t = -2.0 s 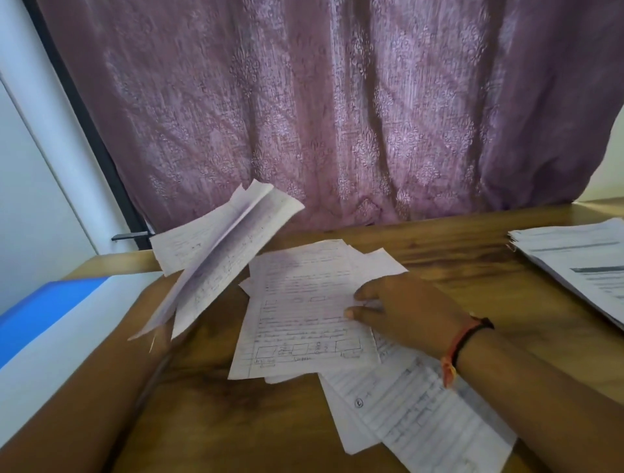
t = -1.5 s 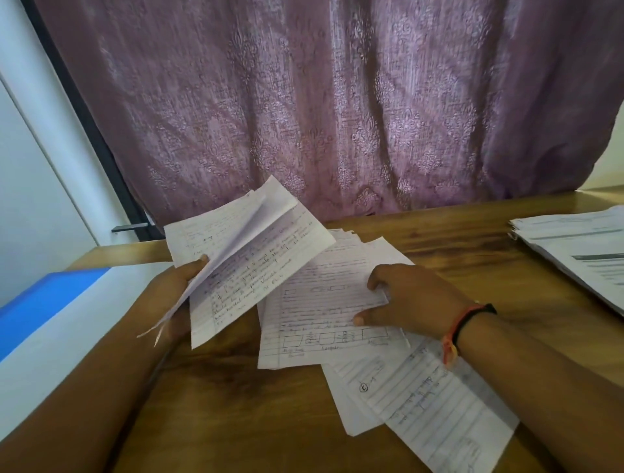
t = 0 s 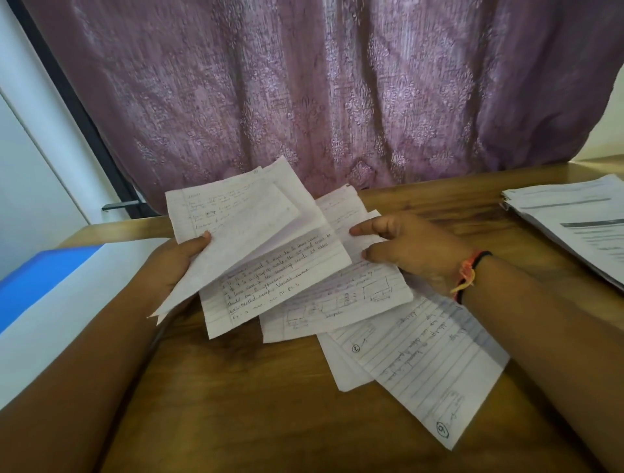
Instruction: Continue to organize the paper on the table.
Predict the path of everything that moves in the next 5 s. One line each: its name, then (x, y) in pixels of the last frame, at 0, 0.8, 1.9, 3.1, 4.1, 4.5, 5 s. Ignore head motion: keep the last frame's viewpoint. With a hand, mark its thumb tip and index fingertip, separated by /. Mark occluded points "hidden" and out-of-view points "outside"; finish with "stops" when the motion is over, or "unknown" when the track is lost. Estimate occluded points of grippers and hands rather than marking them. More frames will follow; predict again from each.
stack of handwritten pages: (249, 244) (289, 252) (271, 259) (292, 289) (242, 287) (249, 287) (243, 286)
printed sheet with triangle figure: hidden hidden (399, 238) (452, 230) (461, 238) stops
lined sheet numbered 9: (429, 361) (429, 361) (429, 361) (429, 361) (314, 363) (300, 387) (287, 385)
left hand: (214, 230)/(214, 226) (245, 225)/(248, 210) (235, 231)/(237, 224) (265, 257)/(257, 252) (231, 254)/(231, 244) (232, 255)/(230, 243) (232, 250)/(231, 241)
right hand: (360, 256)/(347, 236) (346, 227)/(359, 212) (454, 224)/(447, 214) (404, 240)/(422, 235) (327, 283)/(319, 246) (340, 270)/(335, 248) (330, 278)/(327, 259)

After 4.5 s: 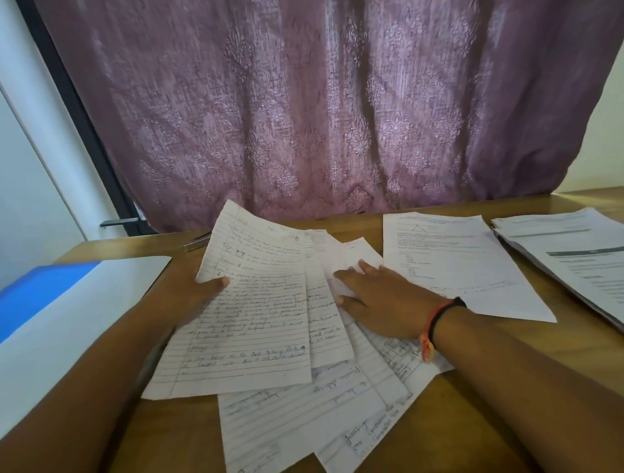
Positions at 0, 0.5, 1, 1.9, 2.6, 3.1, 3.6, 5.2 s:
stack of handwritten pages: (249, 307) (243, 306) (243, 304) (221, 248) (226, 249) (229, 257) (247, 304) (244, 298)
handwritten sheet with flow diagram: hidden hidden hidden (271, 302) (265, 319) (277, 347) (313, 366) (346, 318)
lined sheet numbered 9: (302, 410) (290, 408) (312, 447) stops
left hand: (233, 276)/(232, 264) (234, 270)/(232, 262) (236, 271)/(231, 261) (193, 245)/(198, 249) (194, 251)/(199, 255) (182, 250)/(188, 262) (225, 267)/(228, 261) (219, 265)/(222, 259)
right hand: (339, 293)/(334, 271) (330, 301)/(327, 282) (331, 304)/(343, 276) (307, 328)/(314, 288) (292, 294)/(293, 282) (306, 324)/(310, 284) (307, 328)/(324, 282) (337, 269)/(334, 264)

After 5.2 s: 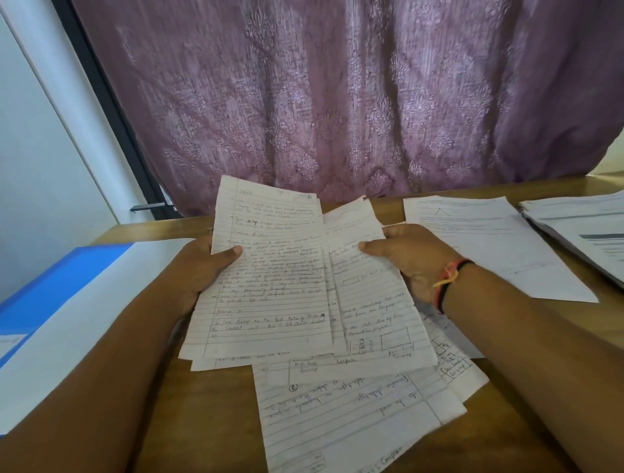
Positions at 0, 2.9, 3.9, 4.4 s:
stack of handwritten pages: (268, 278) (226, 236) (233, 240) (253, 249)
densely handwritten lined sheet: hidden (296, 280) (334, 319) (341, 224)
left hand: (245, 246)/(247, 241) (211, 239)/(223, 246) (213, 231)/(223, 243) (225, 225)/(230, 218)
right hand: (359, 250)/(356, 246) (308, 310)/(310, 272) (331, 289)/(340, 250) (376, 209)/(367, 222)

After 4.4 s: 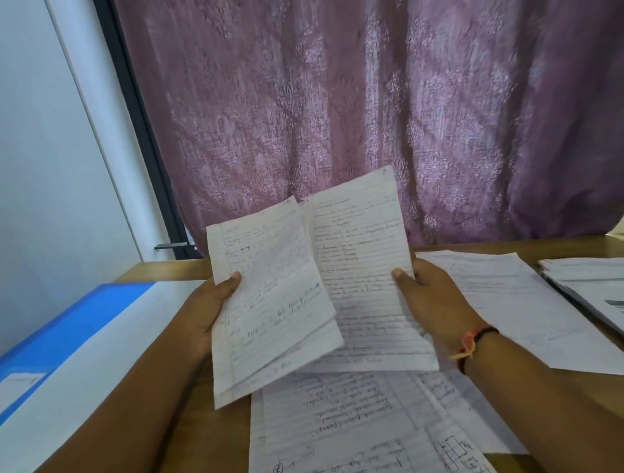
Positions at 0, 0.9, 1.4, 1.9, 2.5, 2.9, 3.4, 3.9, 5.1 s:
stack of handwritten pages: (271, 297) (302, 303) (288, 294) (260, 283) (252, 274) (262, 287) (263, 293) (270, 304) (279, 310)
densely handwritten lined sheet: (359, 278) (374, 289) hidden hidden hidden hidden hidden hidden hidden
lined sheet with two-column notes: (336, 410) (336, 410) (336, 410) (338, 364) (345, 343) (319, 404) (386, 425) (393, 411) (395, 398)
left hand: (247, 273)/(251, 266) (265, 268)/(271, 263) (259, 275)/(262, 265) (241, 273)/(243, 278) (236, 261)/(240, 266) (247, 269)/(247, 274) (247, 271)/(250, 278) (255, 276)/(258, 276) (259, 277)/(264, 273)
right hand: (394, 265)/(385, 277) (367, 279)/(345, 281) (362, 278)/(350, 300) (361, 346)/(372, 308) (401, 296)/(380, 292) (349, 321)/(335, 316) (320, 372)/(310, 329) (371, 344)/(395, 323) (376, 312)/(389, 314)

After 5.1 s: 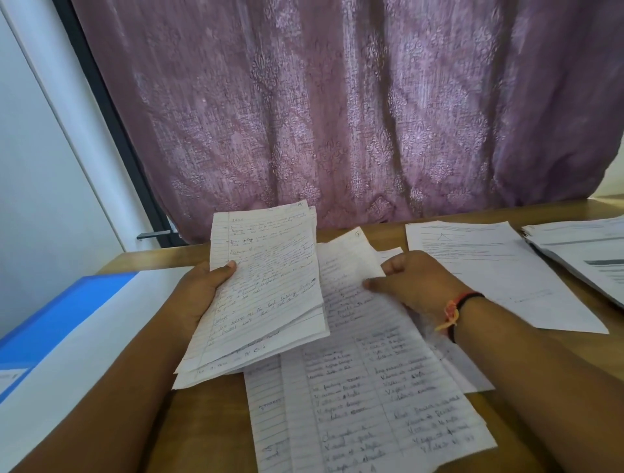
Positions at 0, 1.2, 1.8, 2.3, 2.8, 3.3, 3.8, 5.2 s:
stack of handwritten pages: (263, 291) (311, 256) (287, 218) (257, 231) (250, 228) (248, 228) (246, 229) (237, 230)
lined sheet numbered 9: (265, 414) (265, 414) (265, 414) (344, 382) (325, 324) (319, 279) hidden hidden
lined sheet with handwritten table: hidden hidden hidden hidden hidden hidden (309, 291) (308, 367)
left hand: (241, 259)/(246, 254) (269, 239)/(272, 221) (272, 254)/(276, 238) (250, 253)/(246, 236) (246, 250)/(242, 232) (243, 249)/(237, 232) (240, 247)/(236, 232) (231, 252)/(225, 237)
right hand: (361, 286)/(374, 287) (352, 242)/(342, 225) (364, 235)/(355, 251) (336, 336)/(351, 298) (377, 268)/(382, 228) (364, 269)/(357, 266) (342, 278)/(350, 273) (315, 339)/(329, 281)

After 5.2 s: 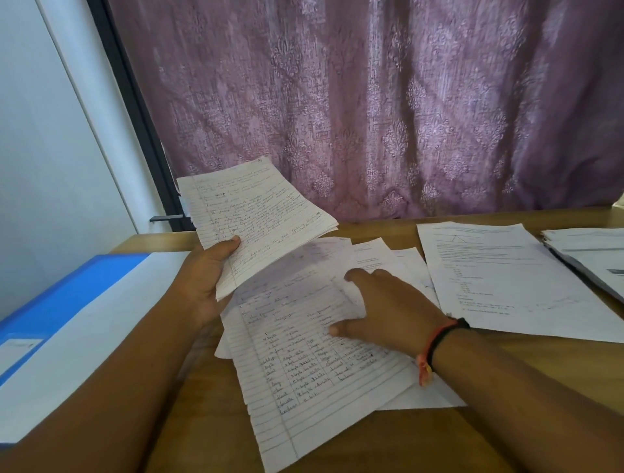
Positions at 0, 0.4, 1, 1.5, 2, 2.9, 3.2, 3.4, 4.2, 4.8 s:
stack of handwritten pages: (252, 216) (252, 218) (255, 219) (291, 228) (314, 248) (266, 214) (263, 213) stops
lined sheet numbered 9: hidden hidden (354, 353) (354, 353) (354, 353) (349, 289) (326, 279) (320, 333) (321, 359) (361, 364)
lined sheet with handwritten table: (317, 356) (354, 324) (367, 310) (380, 236) hidden hidden hidden hidden hidden hidden
left hand: (244, 237)/(239, 222) (244, 236)/(241, 221) (248, 241)/(244, 224) (269, 248)/(274, 233) (284, 255)/(289, 240) (246, 234)/(253, 228) (244, 235)/(248, 226) stops
right hand: (324, 329)/(340, 273) (379, 294)/(386, 279) (388, 271)/(401, 275) (399, 223)/(383, 223) (397, 211)/(359, 236) (378, 260)/(386, 244) (375, 249)/(384, 286) (357, 266)/(380, 286) (330, 352)/(324, 319) (338, 316)/(364, 294)

